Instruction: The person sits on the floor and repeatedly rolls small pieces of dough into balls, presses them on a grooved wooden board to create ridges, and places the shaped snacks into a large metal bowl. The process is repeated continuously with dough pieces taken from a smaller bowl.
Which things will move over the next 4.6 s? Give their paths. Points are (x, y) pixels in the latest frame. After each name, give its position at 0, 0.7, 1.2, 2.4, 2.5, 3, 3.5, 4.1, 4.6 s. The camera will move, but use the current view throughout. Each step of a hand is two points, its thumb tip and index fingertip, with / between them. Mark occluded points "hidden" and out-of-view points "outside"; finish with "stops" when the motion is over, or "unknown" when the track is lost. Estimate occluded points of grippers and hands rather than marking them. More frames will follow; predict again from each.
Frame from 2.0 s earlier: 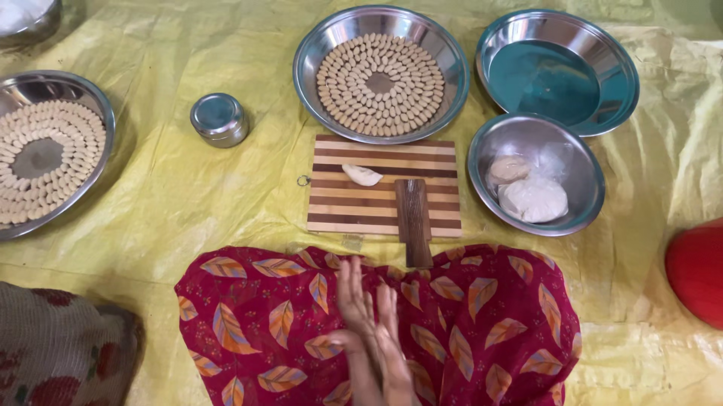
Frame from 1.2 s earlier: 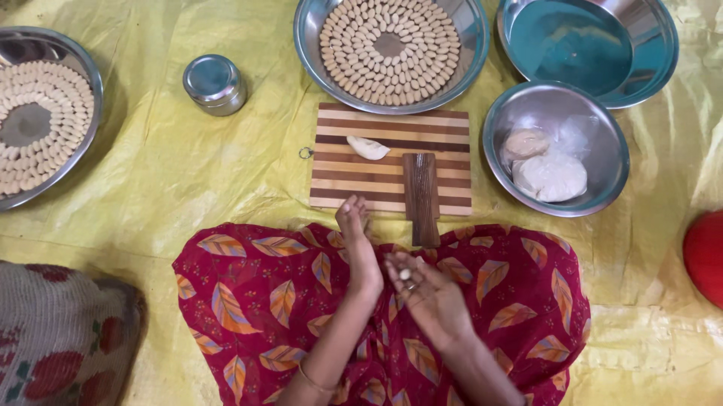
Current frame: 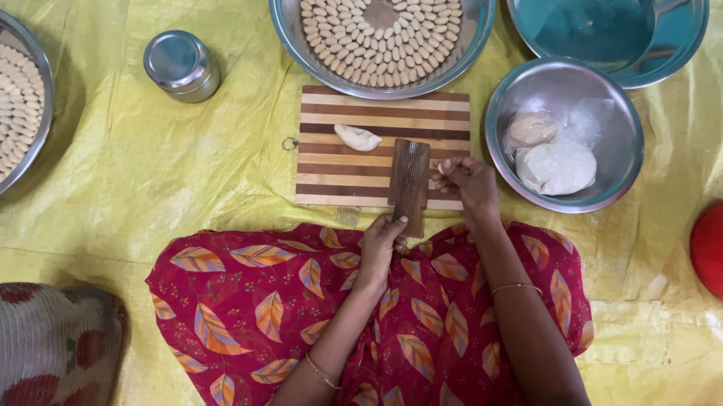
right hand: (446, 165)/(441, 165) (443, 168)/(440, 167) (438, 170)/(436, 172) (436, 171)/(435, 168) (437, 172)/(435, 163) (433, 175)/(434, 170) (433, 170)/(434, 166) (432, 172)/(433, 168) (430, 171)/(426, 166)

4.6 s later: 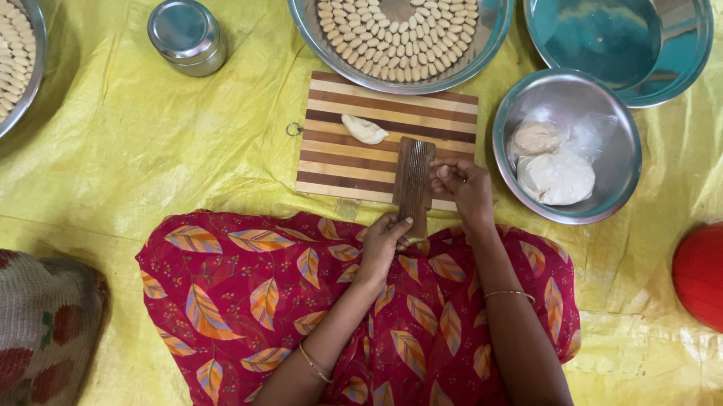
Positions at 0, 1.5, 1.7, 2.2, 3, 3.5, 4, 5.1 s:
small dough piece: (441, 173) (438, 174) (442, 173) (441, 176) (440, 177) (439, 177) (438, 178) (420, 175)
right hand: (438, 171)/(434, 166) (441, 171)/(437, 171) (441, 170)/(436, 168) (441, 172)/(438, 168) (439, 174)/(436, 170) (440, 175)/(436, 170) (438, 177)/(437, 176) (414, 181)/(423, 170)

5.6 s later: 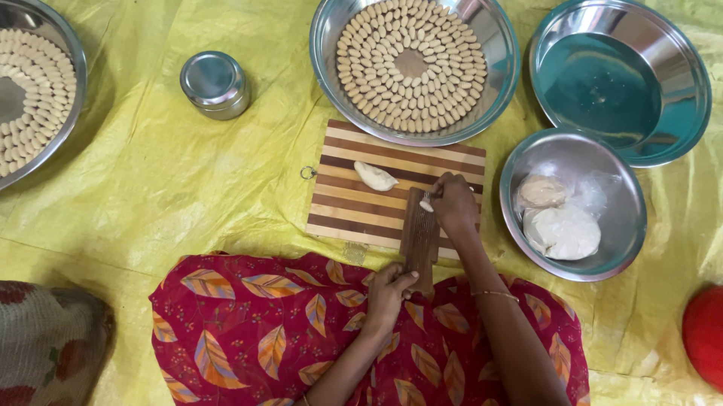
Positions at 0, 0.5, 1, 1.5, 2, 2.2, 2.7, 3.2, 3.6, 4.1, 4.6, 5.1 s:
small dough piece: (426, 205) (425, 202) (438, 186) (434, 132) (413, 79) (413, 83) (403, 76) stops
left hand: (416, 272)/(411, 282) (416, 274)/(414, 282) (415, 286)/(406, 291) (303, 139)/(311, 140) (305, 130)/(314, 131) (307, 129)/(316, 130) (309, 133)/(319, 134) (384, 195)/(390, 185) (381, 225)/(384, 204) (378, 224)/(379, 209) (389, 178)/(410, 177) (380, 204)/(400, 183)
right hand: (426, 201)/(438, 193) (422, 208)/(436, 202) (440, 185)/(442, 181) (449, 141)/(444, 135) (422, 80)/(419, 75) (419, 84)/(414, 79) (431, 104)/(424, 103) (393, 201)/(393, 186) (397, 193)/(395, 190) (402, 207)/(400, 201) (392, 211)/(390, 202) (359, 218)/(356, 172)

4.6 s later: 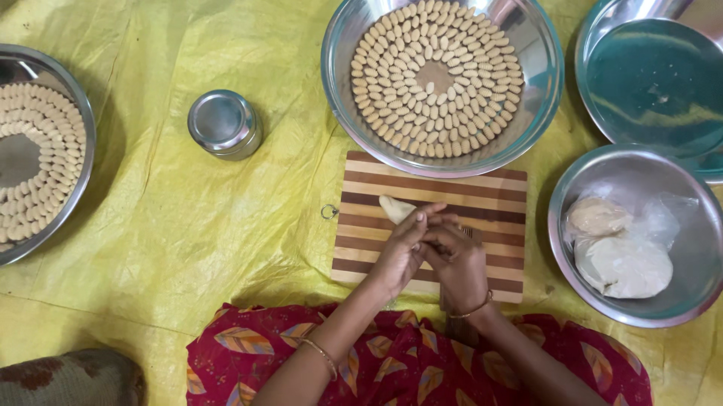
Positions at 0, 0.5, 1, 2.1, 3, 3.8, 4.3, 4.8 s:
grooved wooden paddle: (459, 295) (459, 295) (459, 295) (459, 295) (459, 295) (457, 290) (455, 285) (456, 280)
small dough piece: hidden hidden hidden hidden hidden (468, 284) (457, 266) (461, 250)
left hand: (418, 213)/(441, 206) (410, 248)/(429, 211) (376, 235)/(401, 190) (394, 227)/(417, 203) (369, 284)/(413, 271) (449, 319)/(440, 319) (446, 321)/(438, 324) (447, 322)/(438, 326)
right hand: (422, 244)/(420, 235) (388, 286)/(382, 224) (416, 281)/(403, 218) (413, 280)/(406, 220) (443, 318)/(424, 313) (460, 270)/(465, 260) (455, 260)/(471, 246) (464, 226)/(478, 218)

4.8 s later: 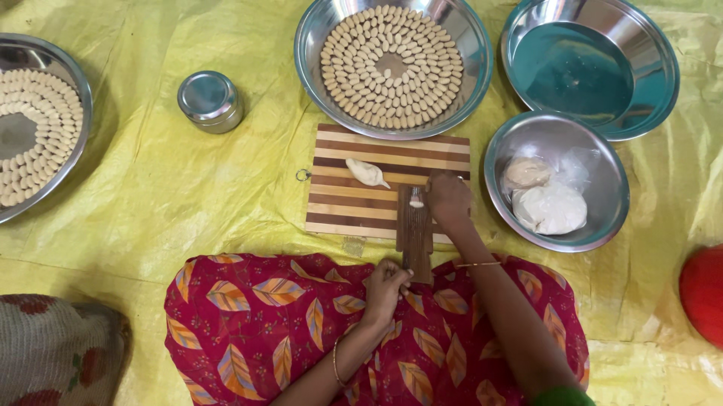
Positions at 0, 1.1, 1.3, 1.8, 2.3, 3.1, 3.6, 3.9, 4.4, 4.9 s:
elongated dough lump: (366, 173) (366, 173) (366, 173) (366, 173) (366, 173) (365, 189) (389, 248) (389, 253) (390, 255) (381, 240)
small dough piece: (417, 203) (415, 160) (420, 95) (398, 77) stops
left hand: (409, 269)/(401, 273) (379, 180)/(381, 192) (314, 143)/(323, 143) (313, 139)/(322, 137) (315, 138)/(324, 137) (321, 157)/(328, 154) (402, 236)/(404, 241) (402, 246)/(402, 245) (401, 249)/(399, 252) (391, 236)/(389, 240)
right hand: (421, 192)/(433, 185) (425, 160)/(424, 154) (424, 102)/(422, 97) (408, 77)/(403, 75) (404, 76)/(400, 75) (372, 205)/(377, 188) (405, 245)/(401, 234) (405, 259)/(407, 244) (409, 251)/(405, 247) (405, 250)/(407, 229)

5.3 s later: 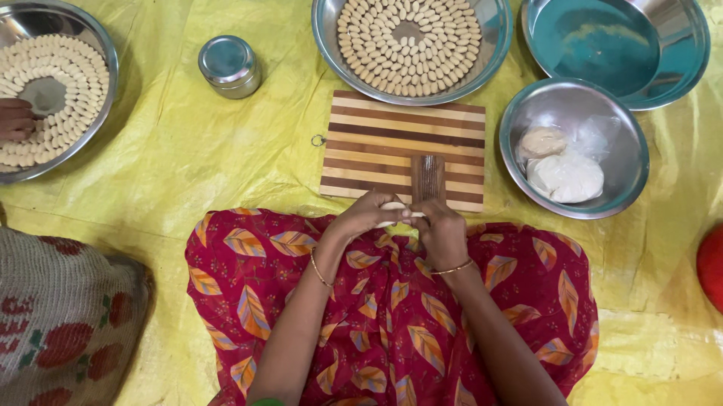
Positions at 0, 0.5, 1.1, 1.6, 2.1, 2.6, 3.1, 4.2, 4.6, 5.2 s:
grooved wooden paddle: (428, 188) (428, 188) (428, 188) (428, 188) (428, 188) (428, 188) (428, 188) (428, 188) (428, 188) (426, 210)
elongated dough lump: (394, 213) (394, 207) (367, 163) (377, 173) (368, 181) stops
small dough piece: hidden (418, 215) (449, 182) (450, 189) hidden hidden hidden hidden (386, 264) (436, 189)
left hand: (410, 215)/(403, 219) (404, 212)/(403, 212) (368, 159)/(372, 151) (377, 157)/(366, 151) (384, 185)/(390, 166) (341, 222)/(380, 193) (337, 228)/(372, 198) (339, 224)/(375, 186) (347, 213)/(398, 188) (413, 232)/(409, 244)
right hand: (407, 218)/(413, 209) (410, 216)/(414, 210) (463, 188)/(454, 190) (457, 180)/(452, 189) (404, 226)/(387, 215) (392, 242)/(393, 197) (343, 240)/(346, 197) (349, 245)/(353, 202) (365, 210)/(381, 179) (434, 190)/(430, 187)

